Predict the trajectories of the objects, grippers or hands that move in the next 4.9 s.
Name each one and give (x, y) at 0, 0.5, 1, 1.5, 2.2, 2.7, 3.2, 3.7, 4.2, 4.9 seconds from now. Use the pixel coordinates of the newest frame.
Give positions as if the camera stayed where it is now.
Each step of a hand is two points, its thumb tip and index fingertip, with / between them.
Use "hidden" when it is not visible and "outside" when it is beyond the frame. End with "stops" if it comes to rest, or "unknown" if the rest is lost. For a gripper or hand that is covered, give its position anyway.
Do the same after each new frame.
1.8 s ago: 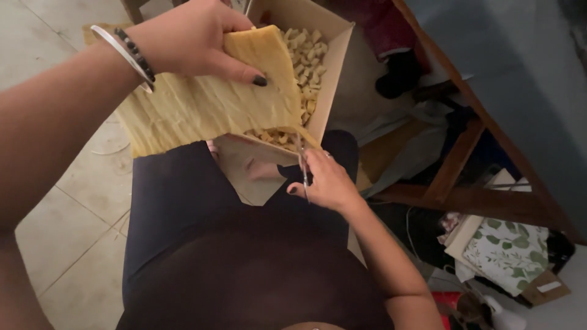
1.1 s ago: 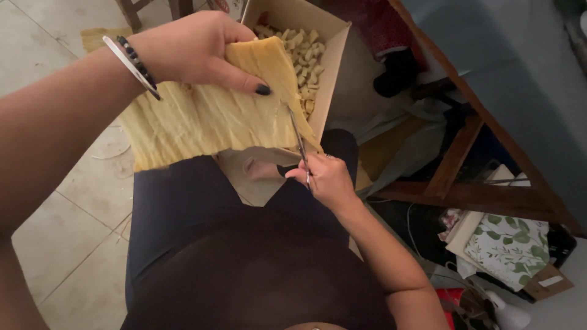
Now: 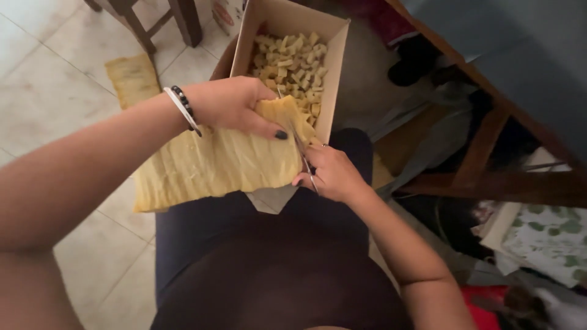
yellow foam sheet: (220, 158) (230, 152) (235, 129) (234, 111) (219, 132) (233, 138) (222, 156) (209, 157) (206, 139) (217, 136)
metal scissors: (303, 154) (301, 142) (320, 132) (317, 155) (318, 150) (332, 141) (318, 153) (305, 152) (296, 139) (312, 156)
left hand: (280, 141)/(273, 131) (287, 135)/(271, 130) (283, 113)/(270, 101) (271, 98)/(265, 74) (271, 123)/(274, 93) (281, 122)/(280, 87) (282, 131)/(275, 125) (283, 125)/(252, 122) (270, 117)/(256, 115) (257, 121)/(257, 102)
right hand: (287, 180)/(310, 170) (293, 160)/(308, 171) (310, 148)/(312, 160) (297, 188)/(323, 153) (300, 182)/(331, 165) (317, 162)/(344, 164) (303, 181)/(318, 159) (303, 174)/(311, 179) (288, 144)/(302, 165) (294, 189)/(317, 153)

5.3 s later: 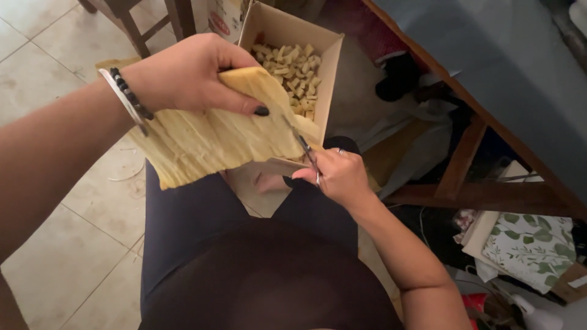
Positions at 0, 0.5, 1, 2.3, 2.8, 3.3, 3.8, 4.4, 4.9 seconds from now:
yellow foam sheet: (222, 135) (233, 149) (232, 151) (220, 134) (195, 114) (230, 126) (233, 148) (245, 156) (245, 167)
metal scissors: (308, 152) (309, 148) (314, 151) (294, 141) (342, 127) (316, 160) (309, 162) (301, 159) (307, 169)
left hand: (260, 113)/(263, 98) (280, 129)/(287, 114) (275, 124)/(272, 120) (277, 102)/(256, 106) (239, 98)/(231, 81) (251, 111)/(257, 94) (256, 121)/(264, 110) (270, 133)/(282, 121) (285, 146)/(284, 138)
right hand: (293, 177)/(319, 170) (293, 177)/(323, 159) (298, 170)/(317, 165) (290, 162)/(305, 179) (357, 136)/(326, 163) (298, 192)/(321, 168) (298, 188)/(326, 179) (295, 185)/(325, 172) (295, 188)/(318, 165)

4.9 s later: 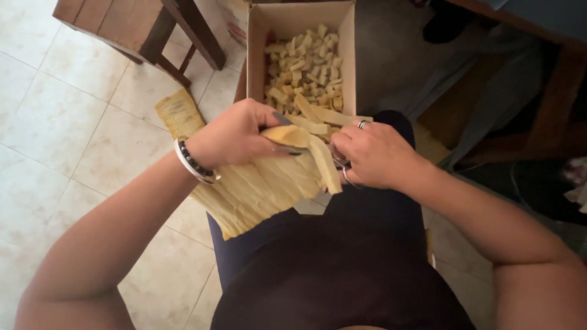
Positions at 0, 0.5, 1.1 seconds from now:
yellow foam sheet: (259, 183) (256, 181) (253, 154)
metal scissors: (336, 160) (337, 169) (319, 134)
left hand: (292, 152)/(291, 143) (291, 143)/(280, 145) (289, 116)/(280, 121)
right hand: (327, 182)/(347, 154) (321, 183)/(337, 168) (315, 143)/(337, 163)

